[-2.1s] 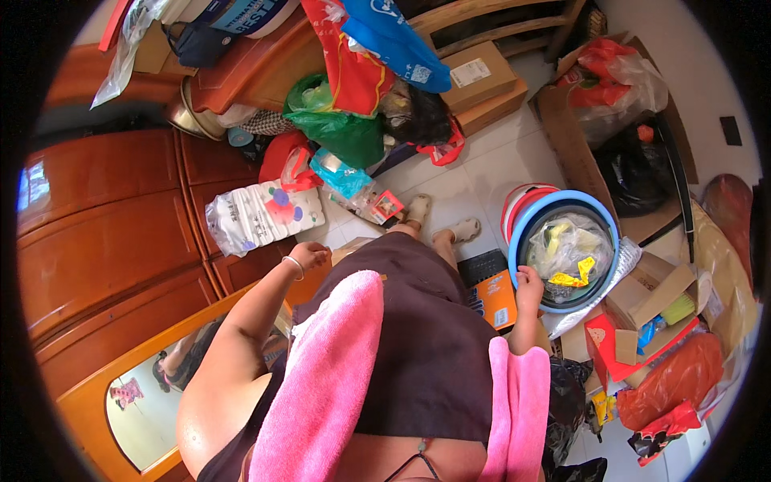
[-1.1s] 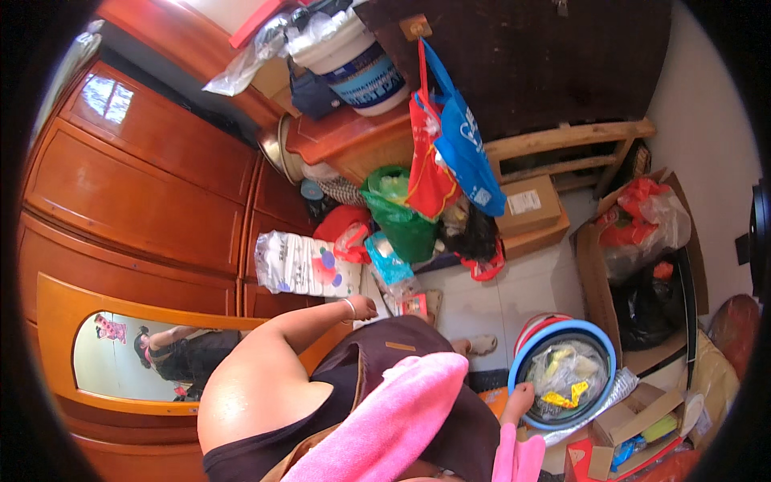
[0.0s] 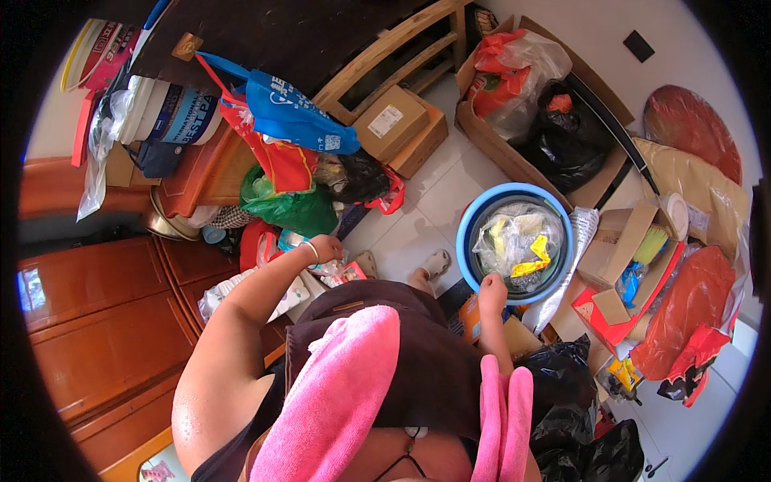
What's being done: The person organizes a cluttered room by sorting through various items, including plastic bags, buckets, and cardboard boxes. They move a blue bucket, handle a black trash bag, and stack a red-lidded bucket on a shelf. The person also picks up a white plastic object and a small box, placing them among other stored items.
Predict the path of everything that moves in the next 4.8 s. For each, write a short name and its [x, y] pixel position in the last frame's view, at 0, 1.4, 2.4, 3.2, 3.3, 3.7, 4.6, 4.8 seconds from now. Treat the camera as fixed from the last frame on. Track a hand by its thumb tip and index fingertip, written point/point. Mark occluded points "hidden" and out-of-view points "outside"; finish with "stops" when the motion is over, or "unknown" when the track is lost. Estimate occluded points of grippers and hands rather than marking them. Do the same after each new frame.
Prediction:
flat brown cardboard box with orange tape: [418, 141] [421, 122] [418, 125] [421, 144] stops
left hand: [342, 256]/[340, 251] [414, 160]/[415, 153] [436, 149]/[446, 137] [418, 129]/[416, 101] [400, 123]/[383, 103] [372, 137]/[360, 120] [423, 191]/[433, 165] [471, 217]/[481, 197]
right hand: [489, 278]/[487, 280] [425, 289]/[422, 288] [404, 296]/[402, 297] [411, 284]/[409, 284] [411, 268]/[409, 268] [421, 196]/[418, 196] [395, 249]/[400, 251] [423, 283]/[423, 282]

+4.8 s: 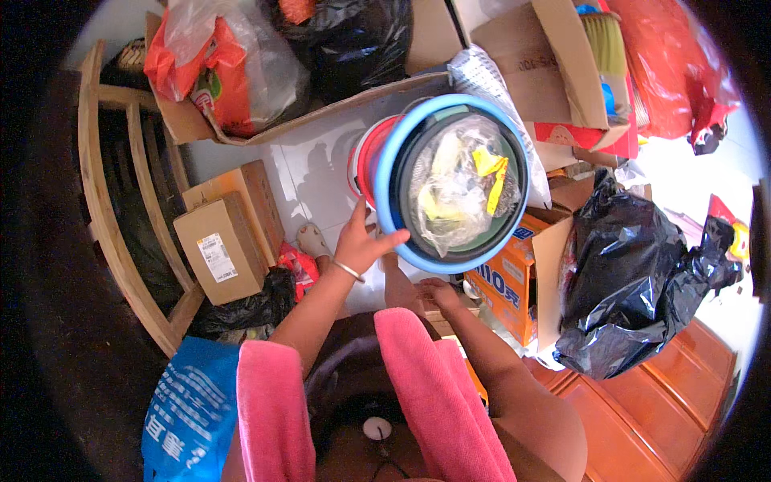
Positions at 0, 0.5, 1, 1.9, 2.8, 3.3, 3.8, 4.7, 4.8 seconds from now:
blue plastic bucket: [452, 183] [440, 181] [438, 181] [427, 179] [434, 182] [437, 181] [424, 196] [444, 165] [444, 164]
left hand: [404, 236]/[371, 193] [396, 213]/[390, 203] [403, 212]/[393, 211] [383, 235]/[373, 224] [409, 224]/[354, 205] [403, 231]/[394, 220] [391, 260]/[381, 247] [414, 209]/[395, 199] [415, 209]/[396, 199]
right hand: [424, 286]/[419, 282] [468, 272]/[464, 268] [459, 238]/[506, 200] [479, 208]/[487, 189] [478, 224]/[484, 205] [516, 239]/[520, 220] [484, 257]/[478, 249] [482, 219]/[473, 216] [481, 219]/[472, 216]

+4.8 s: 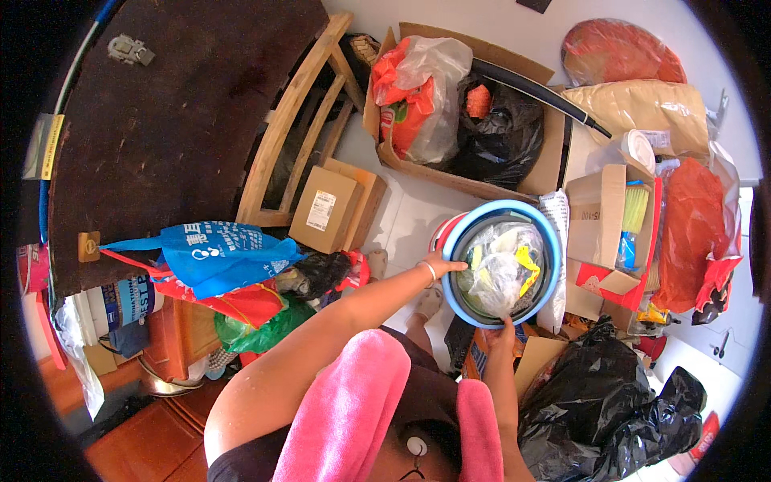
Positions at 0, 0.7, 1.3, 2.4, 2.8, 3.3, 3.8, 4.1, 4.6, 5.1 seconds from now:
dark green bucket stuffed with clear plastic: [504, 265] [504, 265] [504, 265] [504, 265] [487, 277] [494, 261] [494, 257] [515, 271] [526, 282] [525, 277]
large clear and orange plastic bag: [419, 96] [419, 89] [415, 112] [421, 123] [401, 105] [473, 152] stops
bucket wrapped in white bag with red lettering: hidden hidden hidden [431, 86] [454, 61] [502, 28] [543, 53] [575, 63] [585, 57] outside
left hand: [465, 266]/[457, 258] [412, 119]/[384, 100] [441, 177]/[445, 176] [407, 99]/[414, 84] [392, 71]/[402, 64] outside [254, 9]/outside [277, 17]/outside [316, 56]/[347, 42] [261, 30]/[283, 5]
right hand: [503, 314]/[498, 310] [497, 322]/[491, 324] [495, 133]/[511, 115] [571, 235]/[573, 237] [498, 314]/[508, 321] [508, 293]/[526, 306] [492, 287]/[512, 282] [517, 297]/[526, 295] [531, 313]/[539, 308] [523, 306]/[531, 302]

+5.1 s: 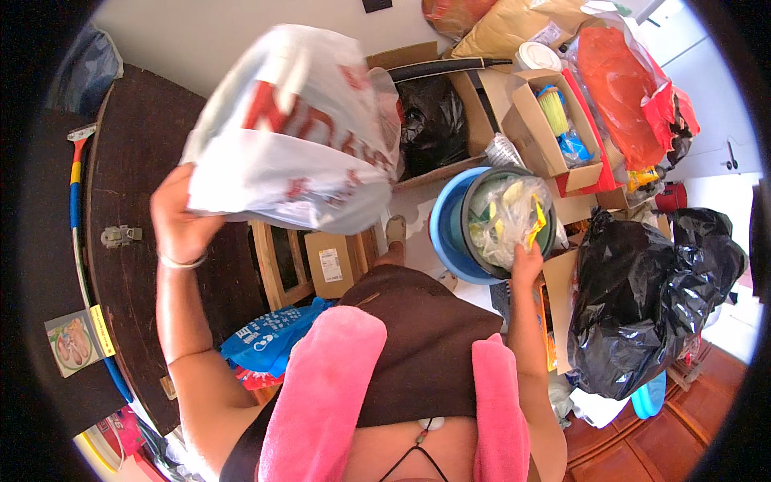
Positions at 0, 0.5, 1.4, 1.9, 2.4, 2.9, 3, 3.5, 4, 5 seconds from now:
dark green bucket stuffed with clear plastic: [508, 222] [481, 231] [486, 222] stops
large clear and orange plastic bag: [385, 120] [385, 120] [356, 93] [325, 117] [299, 121] [306, 102] [316, 108] [327, 125] [337, 119] [341, 133]
bucket wrapped in white bag with red lettering: [289, 133] [190, 112] [280, 89] [332, 100] [322, 109] [322, 109] [322, 109] hidden hidden hidden
left hand: [219, 205]/[220, 184] [155, 200]/[141, 180] [284, 178]/[283, 168] [354, 157]/[354, 150] [300, 144]/[268, 132] [367, 209]/[374, 185] [363, 194]/[374, 179] [317, 129]/[315, 118] [357, 132]/[358, 117] [427, 226]/[429, 224]
right hand: [518, 245]/[524, 238] [482, 201]/[495, 192] [416, 117]/[406, 128] [399, 143]/[394, 153] [399, 149]/[395, 158] [361, 113]/[357, 118] [352, 116]/[350, 119] [410, 216]/[412, 215] [420, 237]/[422, 236] [481, 358]/[480, 357]

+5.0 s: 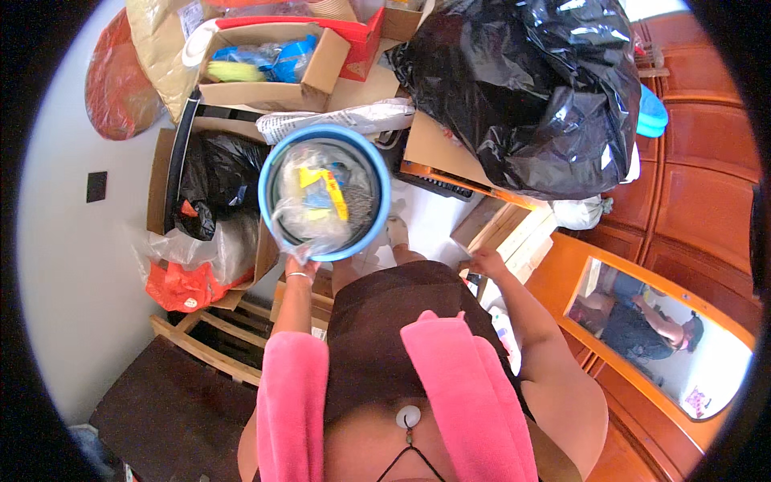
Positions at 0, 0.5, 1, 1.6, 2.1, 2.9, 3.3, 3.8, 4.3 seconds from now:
small cardboard box with white label: [316, 323] [316, 323] [316, 323] [316, 323] [316, 323] [308, 328] [304, 334] [292, 334] [292, 334]
flat brown cardboard box with orange tape: [318, 304] [318, 304] [318, 304] [318, 304] [318, 304] [283, 297] [279, 303] [299, 290] [299, 290]
left hand: [305, 243]/[307, 237] [316, 244]/[318, 243] [331, 276]/[330, 274] [372, 320]/[374, 318] [355, 340]/[361, 315] [355, 329]/[347, 318] [353, 325]/[343, 315] [338, 274]/[333, 272] [317, 243]/[308, 245]
right hand: [474, 259]/[474, 259] [480, 245]/[477, 247] [455, 212]/[455, 218] [359, 252]/[371, 253] [343, 306]/[345, 303] [310, 290]/[322, 284] [315, 295]/[316, 285] [372, 292]/[374, 290] [370, 199]/[370, 196]

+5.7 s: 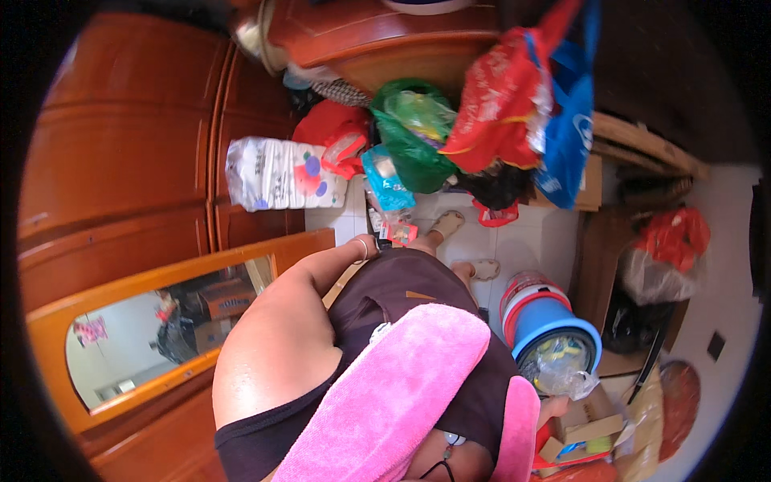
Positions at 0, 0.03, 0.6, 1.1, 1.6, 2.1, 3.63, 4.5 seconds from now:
blue plastic bucket: [554, 343] [554, 343] [553, 359] [548, 359] [545, 400] [534, 405] stops
large black trash bag: [496, 468] [496, 468] [496, 468] [496, 468] [496, 468] [496, 468] outside outside
left hand: [376, 253]/[371, 248] [373, 257]/[368, 253] [355, 246]/[356, 238] [437, 209]/[445, 199] [540, 246]/[549, 245] [552, 285]/[555, 291] [406, 455]/[405, 467] [531, 460]/[537, 458]
right hand: [567, 391]/[570, 395] [572, 388]/[574, 392] [593, 365]/[597, 371] [522, 389]/[525, 391] [502, 394]/[501, 390] [367, 285]/[363, 284] [317, 390]/[312, 392] outside

